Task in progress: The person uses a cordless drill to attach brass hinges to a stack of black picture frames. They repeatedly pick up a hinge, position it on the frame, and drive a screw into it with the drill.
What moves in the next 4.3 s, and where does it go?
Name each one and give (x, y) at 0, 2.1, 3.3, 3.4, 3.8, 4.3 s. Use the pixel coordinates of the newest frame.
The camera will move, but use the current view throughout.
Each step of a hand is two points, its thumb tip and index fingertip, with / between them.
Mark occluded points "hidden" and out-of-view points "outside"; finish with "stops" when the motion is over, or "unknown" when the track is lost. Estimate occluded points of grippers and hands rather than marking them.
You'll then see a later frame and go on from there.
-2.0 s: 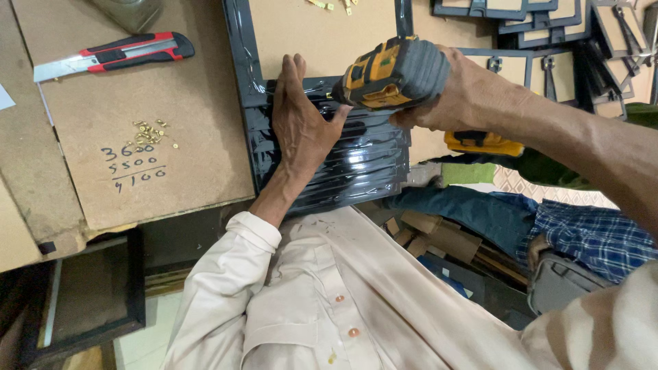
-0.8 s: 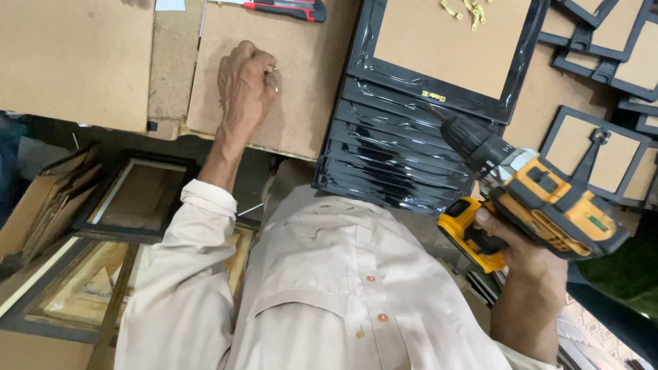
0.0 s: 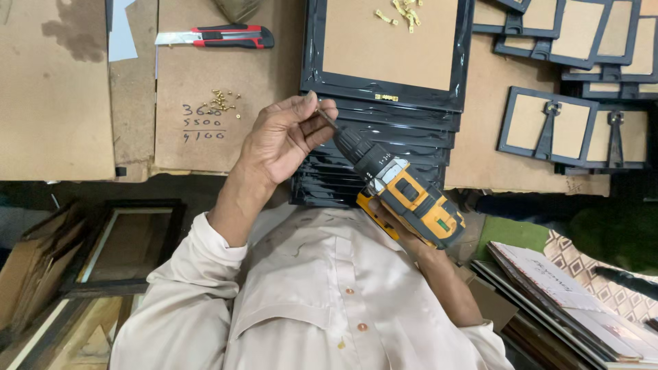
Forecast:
yellow and black cordless drill: (409, 197) (519, 230) (458, 158) (457, 158) (462, 148) (447, 99)
small brass hinge: hidden (376, 49) (381, 112) stops
tiny brass screw: (318, 107) (457, 119) (387, 116) (386, 117) (386, 115) hidden
left hand: (308, 97)/(317, 103) (356, 62)/(354, 66) (368, 111)/(365, 113) (369, 111)/(365, 113) (368, 111)/(364, 116) (366, 107)/(361, 117)
right hand: (372, 205)/(378, 195) (472, 222)/(485, 214) (433, 183)/(442, 166) (433, 183)/(441, 166) (441, 175)/(444, 156) (446, 138)/(441, 102)

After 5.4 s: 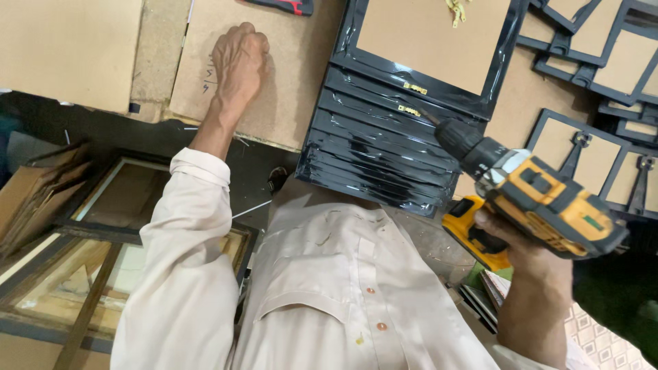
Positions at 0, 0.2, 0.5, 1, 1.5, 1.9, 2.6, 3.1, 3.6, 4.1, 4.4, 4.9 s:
yellow and black cordless drill: (535, 195) (494, 204) (449, 207) (468, 213) (470, 223) (480, 227) (488, 246) (491, 249) (493, 249) (499, 251) (497, 249) (501, 260)
small brass hinge: hidden hidden hidden hidden hidden hidden outside hidden hidden hidden (412, 15) (417, 52)
tiny brass screw: hidden hidden (389, 105) (429, 106) (450, 126) (451, 119) (453, 138) (449, 137) (451, 137) (460, 138) (457, 136) (457, 142)
left hand: (265, 53)/(265, 50) (306, 57)/(304, 53) (383, 85)/(388, 85) (423, 101)/(429, 104) (444, 118)/(449, 121) (454, 80)/(463, 74) outside outside unknown
right hand: (484, 216)/(506, 200) (444, 213)/(465, 196) (412, 211)/(423, 200) (431, 213)/(442, 203) (444, 214)/(459, 204) (449, 218)/(466, 211) (457, 237)/(471, 232) (455, 240)/(471, 234) (459, 241)/(477, 235) (462, 242)/(485, 236) (459, 242)/(483, 236) (458, 244)/(477, 235)

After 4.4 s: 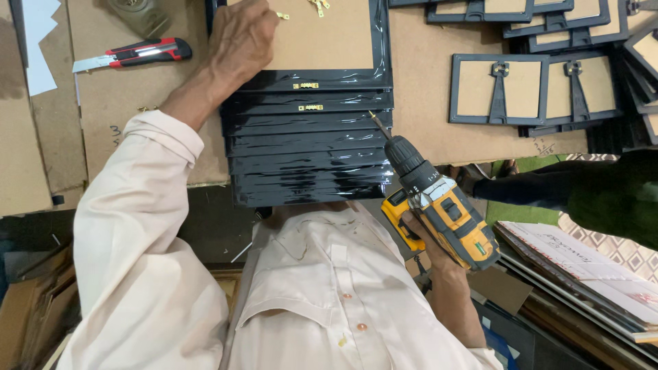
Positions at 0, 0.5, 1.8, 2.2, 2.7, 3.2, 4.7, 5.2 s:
yellow and black cordless drill: (448, 212) (453, 222) (390, 177) (393, 170) (369, 117) (373, 107) (378, 181) (387, 190)
small brass hinge: (282, 15) (293, 50) (308, 131) (311, 131) (311, 130) (308, 132) hidden hidden
tiny brass screw: (371, 114) (371, 120) (319, 134) (319, 133) hidden hidden hidden hidden
tiny brass screw: hidden hidden hidden hidden hidden hidden (267, 118) (295, 113)
left hand: (264, 28)/(263, 29) (274, 61)/(270, 68) (296, 128)/(296, 133) (292, 129)/(290, 141) (296, 132)/(296, 135) (294, 130)/(289, 138) (257, 108)/(265, 113) (285, 108)/(293, 110)
right hand: (410, 217)/(431, 203) (408, 219)/(424, 205) (373, 199)/(378, 188) (375, 196)/(378, 182) (379, 148)/(387, 123) (390, 142)/(393, 106) (347, 201)/(356, 186) (357, 200)/(366, 186)

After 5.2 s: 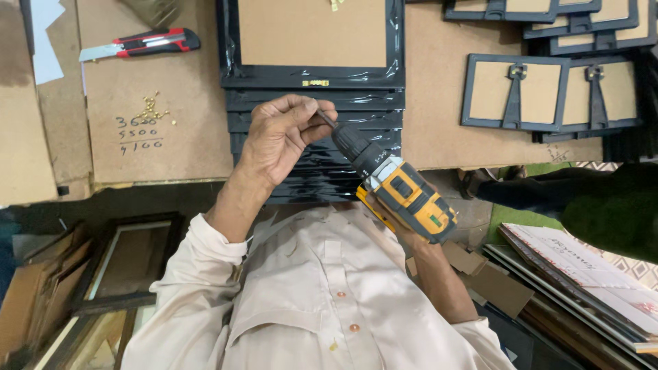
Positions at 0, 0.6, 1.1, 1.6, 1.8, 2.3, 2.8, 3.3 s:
yellow and black cordless drill: (402, 191) (466, 205) (456, 208) (471, 221) (468, 220) (450, 216) (409, 192) (406, 188)
small brass hinge: hidden hidden (307, 21) (321, 104) (328, 142) stops
tiny brass screw: (318, 110) (401, 106) (384, 115) (390, 120) (389, 118) (365, 129) (340, 144) (338, 143)
left hand: (308, 104)/(316, 107) outside (283, 20)/(280, 20) (297, 78)/(297, 81) (312, 137)/(309, 136) (321, 142)/(318, 142) (323, 142)/(321, 143) (321, 142)/(318, 148)
right hand: (372, 200)/(380, 186) (427, 207)/(440, 197) (420, 212)/(432, 201) (425, 220)/(437, 208) (423, 217)/(434, 205) (411, 219)/(422, 207) (388, 213)/(393, 200) (386, 210)/(394, 198)

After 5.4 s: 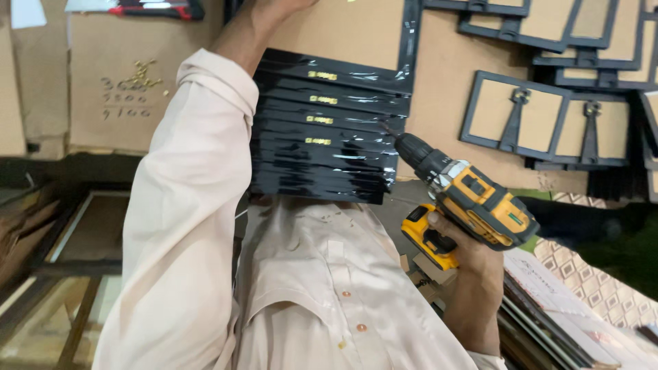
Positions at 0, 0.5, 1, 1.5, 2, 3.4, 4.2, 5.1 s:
yellow and black cordless drill: (475, 197) (464, 183) (430, 188) (398, 190) (396, 192) (433, 203) (437, 214) (459, 230)
small brass hinge: hidden hidden hidden hidden hidden (315, 7) (316, 23) (331, 106)
tiny brass screw: hidden hidden hidden (295, 97) (307, 103) (378, 90) (385, 103) (404, 108)
right hand: (433, 219)/(449, 200) (418, 205)/(428, 177) (383, 203)/(393, 183) (359, 202)/(371, 184) (362, 200)/(370, 186) (396, 201)/(409, 192) (401, 211)/(414, 201) (411, 217)/(423, 208)

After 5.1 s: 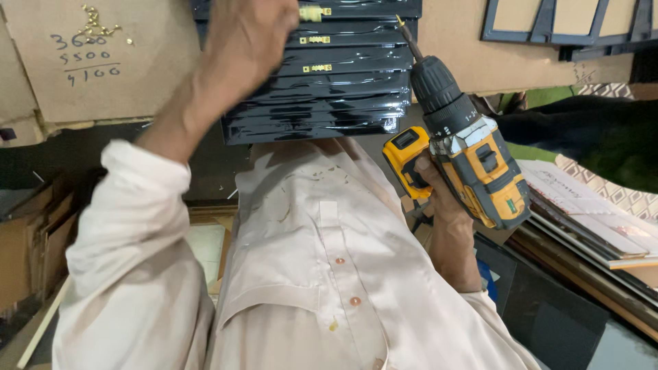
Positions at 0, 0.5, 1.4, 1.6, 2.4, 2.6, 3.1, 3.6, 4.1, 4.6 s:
yellow and black cordless drill: (479, 166) (468, 172) (411, 152) (414, 145) (407, 76) (491, 48) (497, 148) (496, 154) (445, 137) (390, 132)
small brass hinge: (308, 32) (325, 85) (329, 88) (330, 87) (332, 80) (327, 80) (308, 93) (308, 93) (308, 93) hidden
tiny brass screw: (400, 20) (386, 39) (338, 90) (339, 89) hidden hidden hidden hidden hidden hidden
right hand: (421, 158)/(434, 146) (418, 169)/(438, 152) (389, 172)/(395, 155) (393, 167)/(400, 151) (415, 112)/(425, 83) (469, 110)/(473, 69) (442, 173)/(463, 153) (440, 172)/(454, 143) (398, 168)/(408, 141) (346, 152)/(358, 130)

